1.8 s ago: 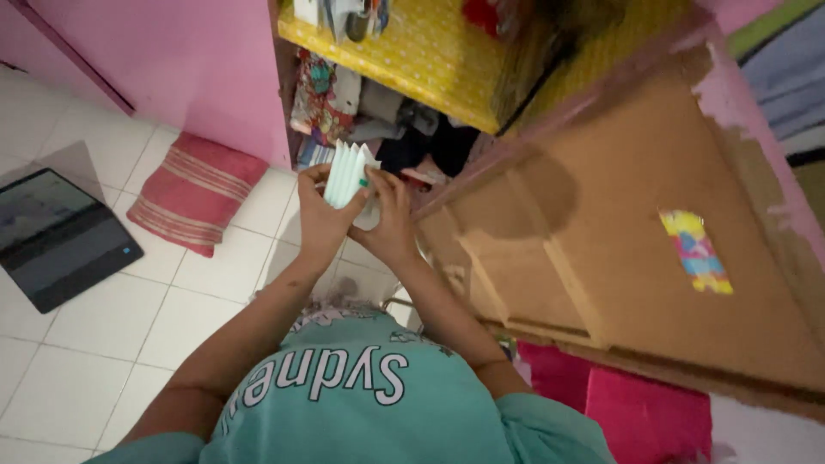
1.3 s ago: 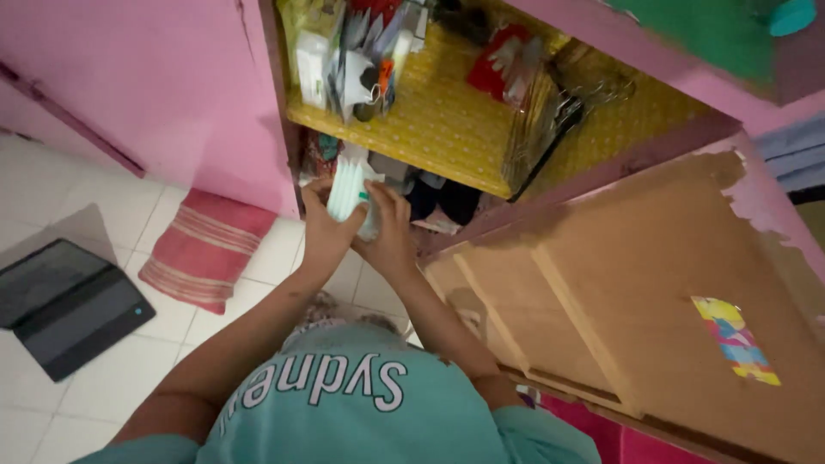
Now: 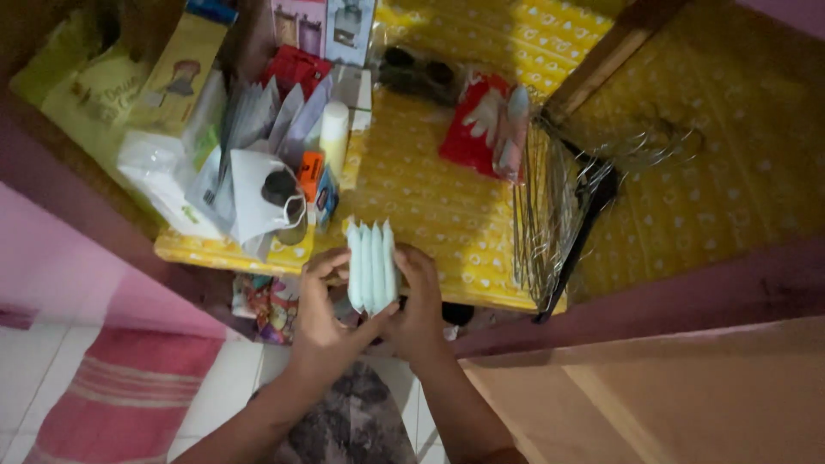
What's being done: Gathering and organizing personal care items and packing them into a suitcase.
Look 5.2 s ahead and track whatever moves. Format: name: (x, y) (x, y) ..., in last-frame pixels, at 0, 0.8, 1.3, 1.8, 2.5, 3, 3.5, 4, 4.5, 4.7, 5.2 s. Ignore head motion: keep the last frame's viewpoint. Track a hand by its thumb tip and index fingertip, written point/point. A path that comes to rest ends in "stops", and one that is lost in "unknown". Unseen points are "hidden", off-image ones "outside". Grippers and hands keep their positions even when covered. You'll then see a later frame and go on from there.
stack of mint-green sanitary pads: (371, 267) (396, 214) (384, 176) (377, 157) (380, 170) (373, 147) (356, 161) (349, 158) (356, 151) stops
pale yellow bottle with white cap: (334, 137) (334, 137) (334, 137) (341, 130) (355, 117) (374, 176) (355, 229) (347, 221) (356, 210) (358, 204) (395, 174)
left hand: (390, 306)/(341, 252) (402, 265)/(382, 218) (412, 254)/(371, 194) (372, 192)/(363, 143) (344, 138)/(350, 90) (373, 194)/(367, 159) (370, 244)/(352, 204) (364, 232)/(340, 197) (375, 222)/(346, 193) (369, 216)/(346, 190) (408, 183)/(390, 146)
right hand: (364, 294)/(393, 250) (388, 254)/(407, 211) (378, 201)/(398, 153) (364, 184)/(384, 142) (362, 192)/(386, 139) (364, 194)/(377, 147) (335, 203)/(368, 119) (345, 201)/(368, 132) (348, 191)/(363, 121) (355, 184)/(373, 122) (385, 223)/(390, 202)

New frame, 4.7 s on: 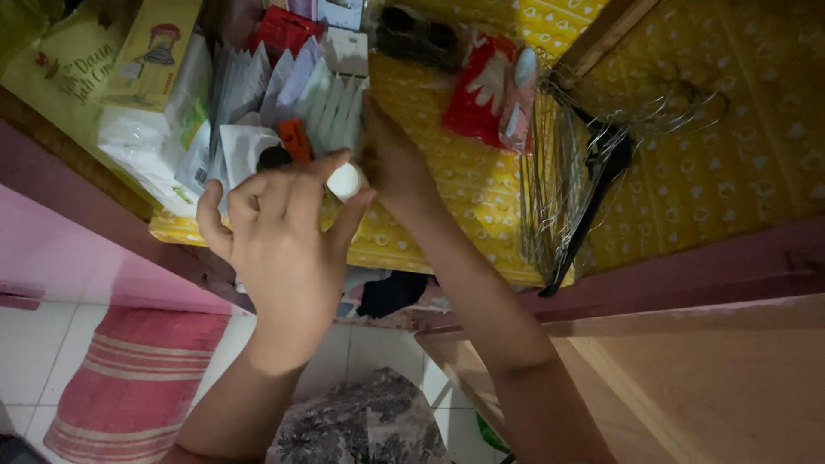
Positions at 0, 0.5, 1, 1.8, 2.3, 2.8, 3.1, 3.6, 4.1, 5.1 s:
pale yellow bottle with white cap: (346, 182) (387, 146) (376, 127) (382, 132) stops
small orange packet: (294, 139) (294, 139) (294, 139) (294, 139) (300, 147) (304, 152) (306, 154) (318, 162) (316, 170) (316, 176)
small blue and white packet: hidden hidden hidden hidden (336, 166) (330, 179) (327, 179) (327, 204) (322, 215) hidden
left hand: (361, 195)/(333, 165) (404, 156)/(381, 113) (345, 211)/(328, 182) (344, 191)/(311, 161) (317, 152)/(285, 117) (290, 146)/(282, 141) (299, 158)/(279, 154) (325, 190)/(306, 154) (330, 202)/(304, 157) (269, 357)/(257, 327)
right hand: (347, 157)/(364, 88) (381, 200)/(385, 176) (361, 170)/(378, 133) (364, 182)/(384, 128) (320, 210)/(347, 157) (332, 196)/(339, 170) (330, 199)/(343, 173) (324, 220)/(343, 188) (316, 236)/(338, 194) (338, 337)/(337, 304)

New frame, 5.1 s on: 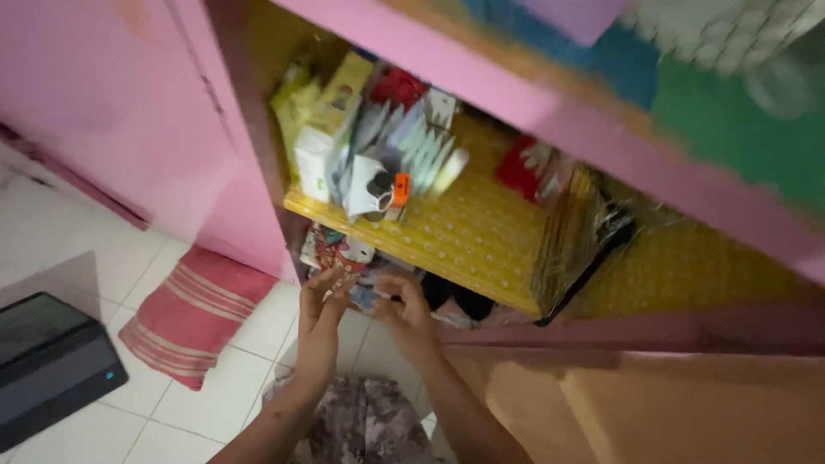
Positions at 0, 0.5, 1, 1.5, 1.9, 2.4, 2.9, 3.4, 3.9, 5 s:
left hand: (338, 296)/(334, 275) (298, 355)/(285, 331) (238, 404)/(214, 385) outside outside outside unknown
right hand: (379, 301)/(383, 280) (315, 348)/(314, 319) (284, 375)/(264, 352) outside/(163, 423) outside outside outside unknown

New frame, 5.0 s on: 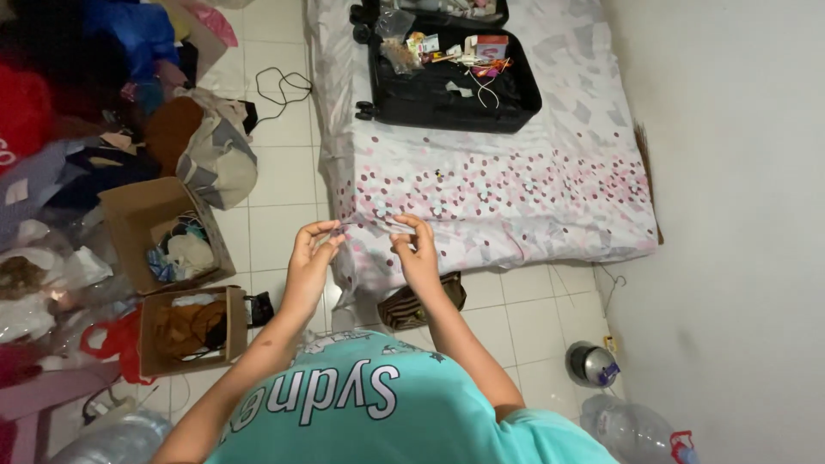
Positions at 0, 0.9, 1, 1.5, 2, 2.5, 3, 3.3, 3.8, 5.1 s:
left hand: (331, 242)/(330, 225) (235, 46)/(240, 40) (231, 26)/(238, 22) outside outside outside outside outside outside outside
right hand: (395, 236)/(397, 219) (277, 71)/(306, 41) (282, 57)/(307, 28) outside outside outside outside outside outside (487, 22)/(501, 22)

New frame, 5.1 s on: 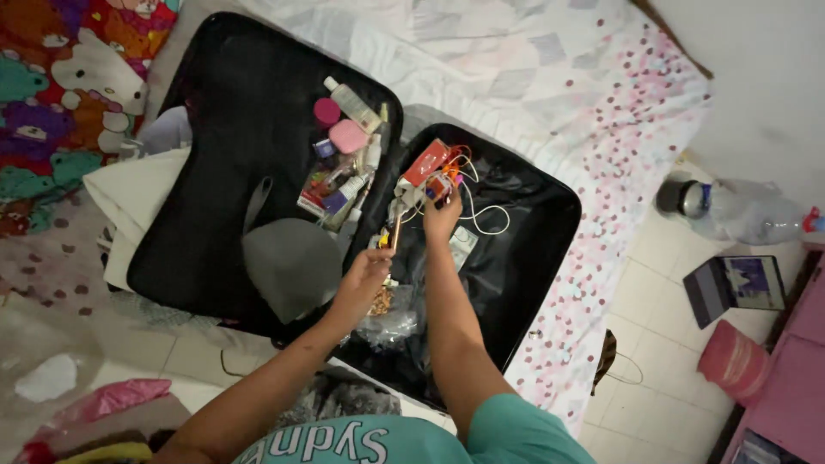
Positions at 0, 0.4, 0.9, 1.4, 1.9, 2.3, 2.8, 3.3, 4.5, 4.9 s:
white ID card with orange lanyard: (441, 184) (447, 188) (431, 213) (402, 288) (411, 349) (411, 350) (414, 372) (423, 383) (417, 387) (435, 361)
left hand: (386, 267)/(390, 255) (383, 256)/(387, 244) (398, 262)/(401, 254) (411, 292)/(412, 297) (420, 355)/(422, 345) (438, 415)/(433, 394) outside/(431, 446) outside/(441, 448) outside/(439, 443) (434, 443)/(435, 433)
right hand: (431, 192)/(448, 176) (431, 189)/(437, 177) (423, 230)/(425, 225) (411, 326)/(419, 322) (451, 408)/(468, 387) (457, 451)/(454, 422) outside outside (442, 406)/(442, 418) outside

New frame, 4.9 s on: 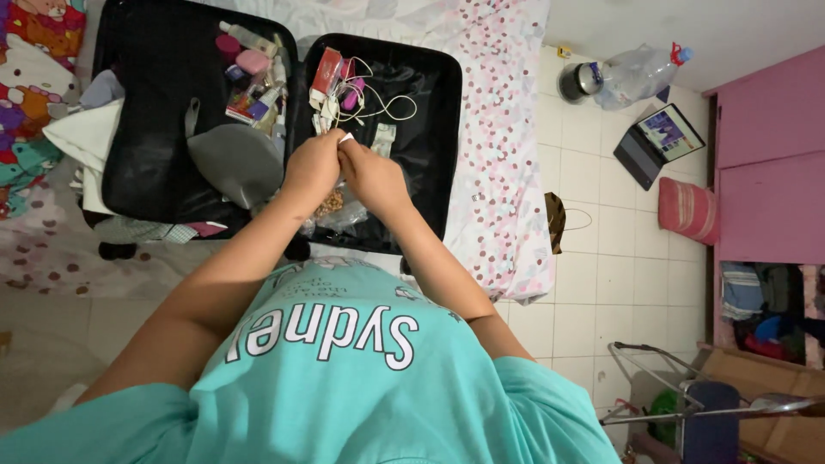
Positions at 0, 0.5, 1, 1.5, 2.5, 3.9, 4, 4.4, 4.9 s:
white ID card with orange lanyard: (346, 140) (338, 174) (347, 161) (356, 178) (348, 150) (358, 196) (354, 194) (344, 174) (341, 154)
left hand: (339, 146)/(340, 143) (353, 163)/(340, 153) (346, 140)/(345, 143) (369, 174)/(367, 174) (353, 153)/(354, 132) (372, 190)/(363, 151) (367, 184)/(349, 160) (344, 149)/(355, 141) (332, 129)/(347, 140)
right hand: (340, 156)/(342, 148) (360, 152)/(358, 149) (350, 176)/(349, 162) (369, 178)/(367, 177) (355, 153)/(359, 144) (361, 147)/(356, 149) (354, 142)/(351, 139) (355, 154)/(350, 143) (353, 151)/(352, 139)

